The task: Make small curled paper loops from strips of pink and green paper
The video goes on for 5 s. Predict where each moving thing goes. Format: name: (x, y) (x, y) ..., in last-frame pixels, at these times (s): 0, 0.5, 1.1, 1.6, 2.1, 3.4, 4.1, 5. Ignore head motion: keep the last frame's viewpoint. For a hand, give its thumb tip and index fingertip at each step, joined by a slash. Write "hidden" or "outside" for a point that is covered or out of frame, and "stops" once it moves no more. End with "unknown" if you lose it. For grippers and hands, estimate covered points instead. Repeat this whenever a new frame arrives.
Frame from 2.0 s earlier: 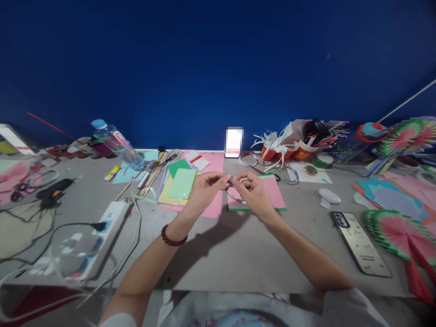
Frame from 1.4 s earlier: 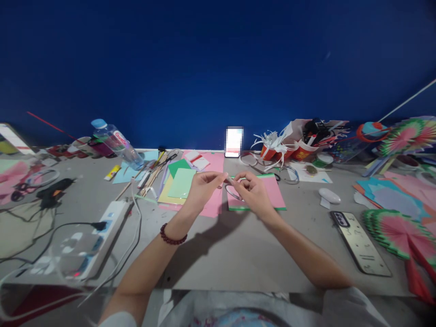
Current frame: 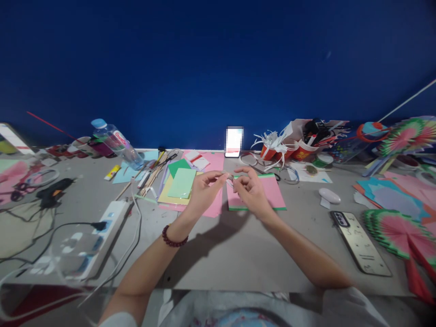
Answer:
white tape roll: (236, 184) (235, 184) (234, 181) (235, 179) (240, 187) (236, 176) (221, 163) (220, 166)
black-handled scissors: (267, 173) (267, 173) (267, 173) (267, 173) (267, 173) (272, 171) (258, 181) (250, 188)
left hand: (228, 176)/(231, 176) (228, 175)/(229, 175) (226, 171)/(225, 177) (225, 177)/(224, 180) (235, 188)/(232, 196) (229, 182)/(229, 191) (212, 167)/(219, 175) (215, 168)/(220, 178)
right hand: (232, 180)/(234, 173) (232, 180)/(232, 170) (233, 181)/(233, 170) (235, 182)/(234, 171) (244, 191)/(234, 173) (282, 177)/(281, 174) (271, 189)/(258, 193) (265, 191)/(253, 200)

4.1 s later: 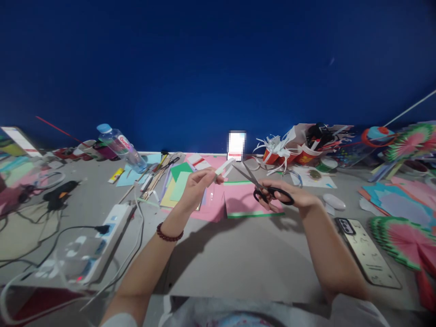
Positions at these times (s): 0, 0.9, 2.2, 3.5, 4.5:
black-handled scissors: (262, 188) (253, 195) (248, 191) stops
right hand: (275, 196)/(261, 200) (269, 199)/(256, 207) (255, 200)/(251, 199) stops

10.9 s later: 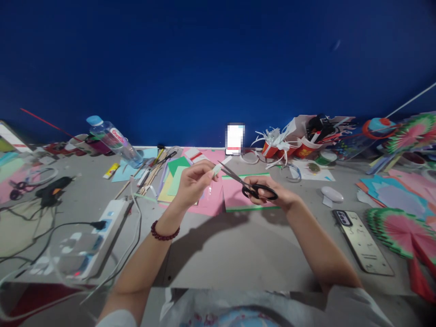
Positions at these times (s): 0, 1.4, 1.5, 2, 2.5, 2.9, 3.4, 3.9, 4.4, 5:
white tape roll: (221, 165) (210, 166) (214, 169) (222, 172) (227, 173) (232, 176) (229, 172) (229, 170) stops
left hand: (214, 171)/(215, 184) (200, 159)/(206, 167) (202, 161)/(208, 169) (211, 168)/(217, 177) (215, 169)/(221, 180) (218, 171)/(221, 183) (220, 174)/(220, 186) stops
right hand: (260, 193)/(250, 195) (264, 190)/(256, 199) (266, 189)/(256, 199) (263, 189)/(252, 201) (258, 194)/(247, 205) (255, 193)/(242, 204) (257, 192)/(244, 201) (256, 193)/(245, 198) (255, 194)/(246, 195) (253, 195)/(247, 193)

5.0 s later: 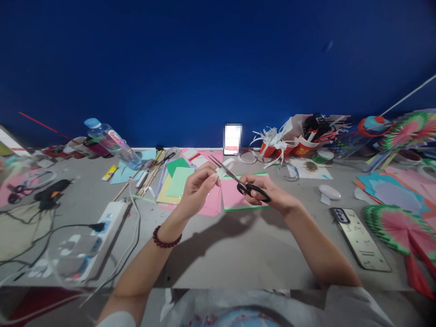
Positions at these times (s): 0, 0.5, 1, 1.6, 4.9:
white tape roll: (224, 168) (224, 168) (224, 168) (224, 168) (218, 160)
black-handled scissors: (240, 183) (239, 182) (239, 183) (239, 183) (254, 166)
left hand: (216, 175)/(217, 188) (215, 174)/(216, 188) (216, 174)/(217, 187) (215, 174)/(216, 188) (232, 201)/(235, 200)

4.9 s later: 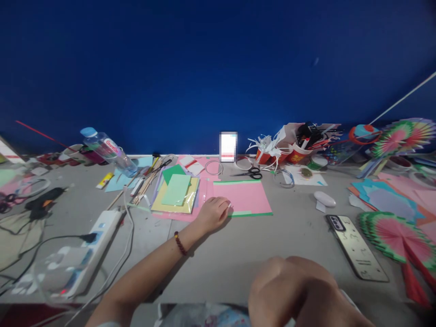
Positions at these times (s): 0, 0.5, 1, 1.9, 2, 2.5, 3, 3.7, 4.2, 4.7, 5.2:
small piece of white tape: (230, 206) (228, 204) (228, 201) (226, 197) (226, 197) (226, 196) (225, 196) (224, 200) stops
left hand: (227, 209)/(231, 207) (227, 208)/(229, 207) (227, 204)/(226, 209) (225, 200)/(224, 204) (224, 198)/(223, 203) (224, 200)/(222, 202) (223, 199)/(222, 200) (224, 200)/(225, 205) (224, 203)/(227, 205) stops

